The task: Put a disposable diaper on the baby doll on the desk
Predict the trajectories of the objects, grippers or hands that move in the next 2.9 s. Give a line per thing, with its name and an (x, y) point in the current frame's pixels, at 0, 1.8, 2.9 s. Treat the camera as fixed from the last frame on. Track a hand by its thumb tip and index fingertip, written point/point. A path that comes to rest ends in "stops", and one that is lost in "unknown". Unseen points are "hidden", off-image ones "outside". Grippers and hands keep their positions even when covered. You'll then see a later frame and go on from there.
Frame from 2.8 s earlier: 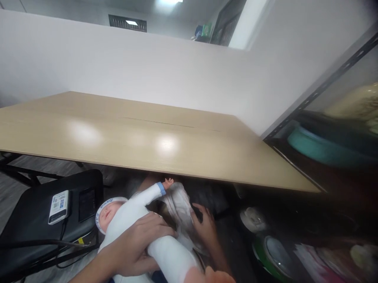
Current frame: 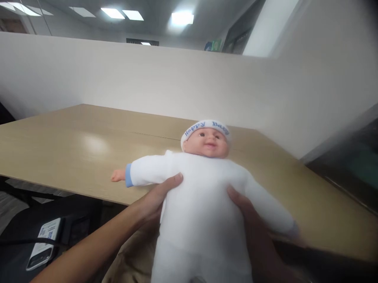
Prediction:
baby doll in white outfit: (204, 216) (179, 134) (177, 132)
left hand: (179, 175)/(190, 177) (172, 124)/(177, 129) (170, 130)/(173, 130)
right hand: (226, 186)/(207, 188) (187, 131)/(184, 133) (185, 136)/(188, 132)

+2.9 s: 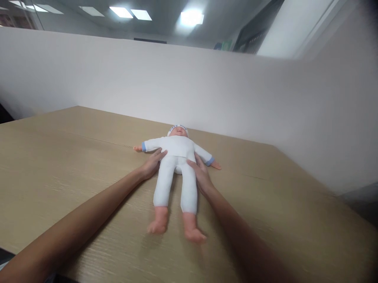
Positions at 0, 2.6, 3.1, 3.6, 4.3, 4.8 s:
white disposable diaper: hidden outside hidden hidden (158, 274) outside
left hand: (168, 150)/(172, 148) outside unknown
right hand: (188, 159)/(191, 150) outside outside outside (160, 262)/(172, 224) outside/(141, 250)

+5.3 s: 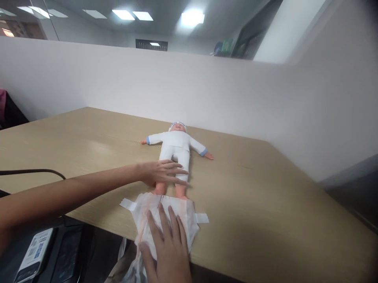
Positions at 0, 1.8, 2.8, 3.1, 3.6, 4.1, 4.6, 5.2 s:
baby doll in white outfit: (175, 145) hidden (178, 136) (172, 138) stops
white disposable diaper: (157, 240) (162, 199) (163, 177) (164, 178) stops
right hand: (144, 240)/(148, 211) (156, 172)/(158, 161) (170, 161)/(166, 154) (200, 171)/(191, 165) (188, 174)/(185, 167) (171, 191)/(167, 174) (171, 194)/(168, 176) (174, 192)/(170, 174)

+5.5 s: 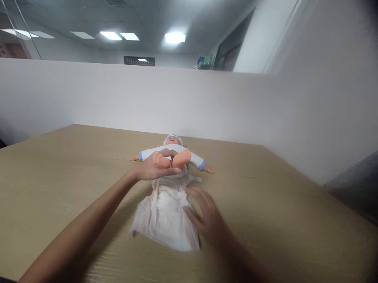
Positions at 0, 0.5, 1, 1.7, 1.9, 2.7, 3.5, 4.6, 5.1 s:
baby doll in white outfit: (171, 157) (170, 158) (171, 161) (171, 160) (171, 161) (169, 160) (172, 167) stops
white disposable diaper: (168, 208) (168, 208) (168, 208) (168, 208) (168, 208) (169, 199) (172, 206) (170, 177) (170, 182)
left hand: (181, 171)/(181, 163) (182, 192)/(185, 175) (152, 208)/(157, 200) (147, 222)/(159, 206) (147, 217)/(159, 206) (148, 221)/(156, 204) (141, 248)/(158, 215) (155, 163)/(156, 166) (157, 165)/(156, 170)
right hand: (187, 205)/(184, 191) (177, 189)/(186, 167) (202, 195)/(192, 191) (201, 204)/(187, 201) (202, 206)/(188, 202) (198, 221)/(177, 201) (201, 216)/(190, 213) (183, 166)/(182, 169) (184, 167)/(181, 167)

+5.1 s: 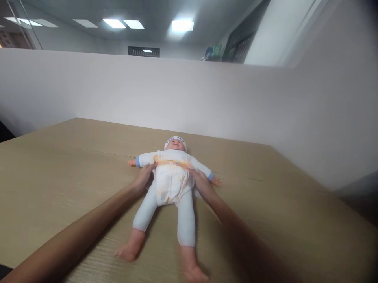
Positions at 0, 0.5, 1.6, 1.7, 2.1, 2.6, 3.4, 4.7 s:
white disposable diaper: (172, 182) (174, 183) (174, 190) (174, 190) (172, 190) (173, 191) (171, 189) (171, 188)
right hand: (187, 167)/(184, 166) (191, 169)/(188, 170) (200, 189)/(205, 190) (199, 192)/(205, 192) (196, 197)/(205, 197) (203, 179)/(213, 188) (186, 165)/(191, 171) (186, 164)/(193, 171)

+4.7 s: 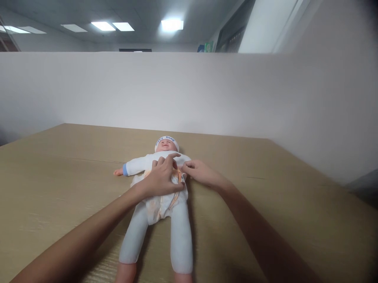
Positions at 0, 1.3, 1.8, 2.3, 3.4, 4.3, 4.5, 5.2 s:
left hand: (181, 184)/(181, 160) (172, 171)/(180, 160) (142, 181)/(146, 175) (134, 192)/(128, 193) (130, 176)/(136, 174) (139, 170)/(142, 167) (147, 169)/(148, 167) (156, 168)/(155, 165)
right hand: (178, 168)/(187, 176) (174, 166)/(177, 166) (168, 171)/(177, 165) (151, 175)/(152, 169) (138, 199)/(139, 193) (152, 183)/(147, 181) (153, 183)/(151, 167) (155, 183)/(151, 160)

